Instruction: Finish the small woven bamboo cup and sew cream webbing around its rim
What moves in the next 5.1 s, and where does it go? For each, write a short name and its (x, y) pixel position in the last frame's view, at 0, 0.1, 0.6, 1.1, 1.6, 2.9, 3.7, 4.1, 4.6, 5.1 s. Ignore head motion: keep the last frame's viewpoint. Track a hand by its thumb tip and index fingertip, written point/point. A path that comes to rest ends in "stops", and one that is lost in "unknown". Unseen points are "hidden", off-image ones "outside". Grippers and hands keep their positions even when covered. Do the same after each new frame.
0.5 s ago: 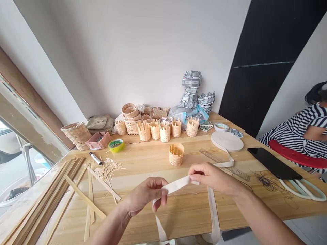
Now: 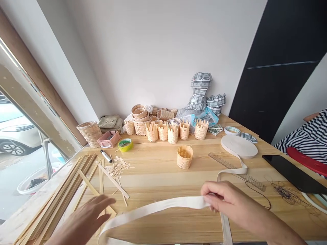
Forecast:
cream webbing strap: (166, 203) (165, 217) (188, 183) (189, 151) (187, 197) (190, 156) (188, 156) (189, 157) (187, 157) (176, 189)
left hand: (113, 215)/(115, 207) (138, 215)/(141, 190) (188, 183)/(183, 186) (184, 153)/(183, 153) (191, 190)/(192, 190) (183, 158)/(189, 159) (185, 159)/(188, 159) (186, 159)/(189, 159) (185, 160)/(188, 160) (180, 158)/(188, 159)
right hand: (205, 198)/(210, 209) (195, 207)/(198, 221) (197, 178)/(196, 184) (199, 146)/(199, 149) (196, 180)/(190, 187) (197, 152)/(194, 154) (194, 152)/(190, 155) (195, 153)/(190, 156) (195, 154)/(190, 157) (191, 156)/(187, 158)

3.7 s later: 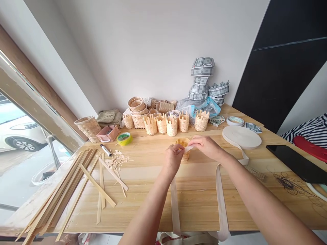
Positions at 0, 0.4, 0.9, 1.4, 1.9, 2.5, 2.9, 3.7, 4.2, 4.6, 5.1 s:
small woven bamboo cup: (185, 150) (185, 150) (185, 150) (182, 150) (180, 145) (180, 148) (180, 149) (184, 161) (191, 166) (199, 176) (182, 178)
cream webbing strap: (188, 148) (188, 150) (187, 150) (173, 182) (170, 185) (169, 207) (172, 209) (171, 193) (176, 182) (176, 170) (160, 167)
left hand: (183, 152)/(185, 152) (184, 152)/(186, 152) (183, 153)/(186, 153) (177, 151)/(186, 152) (184, 154)/(182, 157) (183, 163)/(187, 164) (185, 162)/(190, 159) (186, 160)/(184, 165) (183, 167)/(179, 151) (173, 172)/(175, 170) (155, 161)/(158, 159)
right hand: (192, 144)/(188, 148) (193, 146)/(188, 149) (193, 147)/(188, 149) (189, 149)/(185, 151) (189, 150)/(185, 153) (194, 159)/(193, 163) (193, 156)/(193, 161) (186, 156)/(189, 162) (193, 159)/(201, 163) (203, 166)/(210, 166) (187, 168)/(194, 171)

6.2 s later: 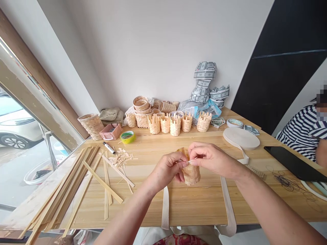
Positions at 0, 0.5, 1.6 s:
small woven bamboo cup: (190, 168) (185, 152) (185, 155)
cream webbing strap: (166, 199) (161, 213) (180, 194)
left hand: (191, 163)/(187, 168) (183, 169)/(189, 171) (190, 169)/(190, 171)
right hand: (191, 161)/(196, 166) (210, 167)/(203, 167) (194, 163)/(196, 172)

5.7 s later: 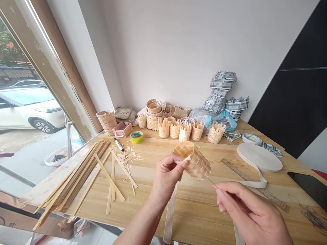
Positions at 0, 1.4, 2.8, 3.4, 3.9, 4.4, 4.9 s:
small woven bamboo cup: (194, 161) (187, 155) (189, 168) (192, 176) (195, 179) (195, 181) (204, 184)
cream webbing strap: (171, 208) (168, 230) (168, 232) (171, 232) (174, 231) (175, 234) (181, 229)
needle with dark thread: (213, 183) (201, 175) (205, 197) (205, 203) (208, 209) (206, 208) (222, 187)
left hand: (189, 161)/(186, 166) (190, 171)/(194, 170) (192, 186)/(199, 188) (196, 194)/(199, 199) (199, 197)/(202, 203) (199, 198)/(203, 204) (207, 200)/(207, 204)
right hand: (221, 195)/(219, 196) (207, 182)/(201, 185) (204, 176)/(206, 187) (204, 181)/(207, 190) (207, 185)/(210, 195) (207, 189)/(209, 199) (232, 168)/(230, 174)

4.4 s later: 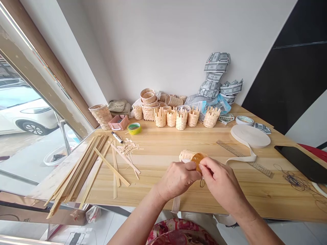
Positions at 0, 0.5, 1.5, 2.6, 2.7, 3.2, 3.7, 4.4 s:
small woven bamboo cup: (192, 160) (200, 162) (200, 171) (196, 155) (196, 154) (196, 160) (195, 159) (191, 157)
cream webbing strap: (176, 204) (181, 199) (181, 192) (181, 194) (181, 194) (180, 193) (177, 194) (177, 199)
needle with dark thread: (202, 180) (215, 160) (252, 126) (214, 159) (208, 165) hidden hidden (205, 170)
left hand: (196, 174)/(199, 178) (203, 174)/(203, 177) (200, 165)/(195, 168) (200, 167)/(201, 171) (202, 168)/(204, 170) (199, 170)/(199, 171) (193, 175)/(199, 174) (189, 177)/(194, 175)
right hand: (203, 165)/(204, 173) (223, 143)/(222, 149) (269, 108)/(272, 110) unknown

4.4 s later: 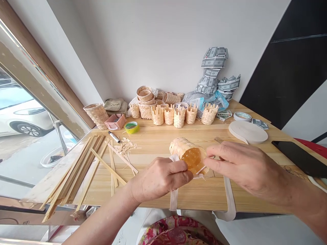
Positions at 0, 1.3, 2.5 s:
small woven bamboo cup: (188, 156) (196, 170) (192, 156)
cream webbing strap: (174, 199) (176, 195) (179, 191)
needle with dark thread: (202, 169) (218, 181) (210, 170)
left hand: (187, 177)/(192, 175) (195, 179)/(198, 184) (193, 163)/(196, 166)
right hand: (219, 162)/(208, 168) (205, 168)/(207, 178) (196, 155)/(200, 163)

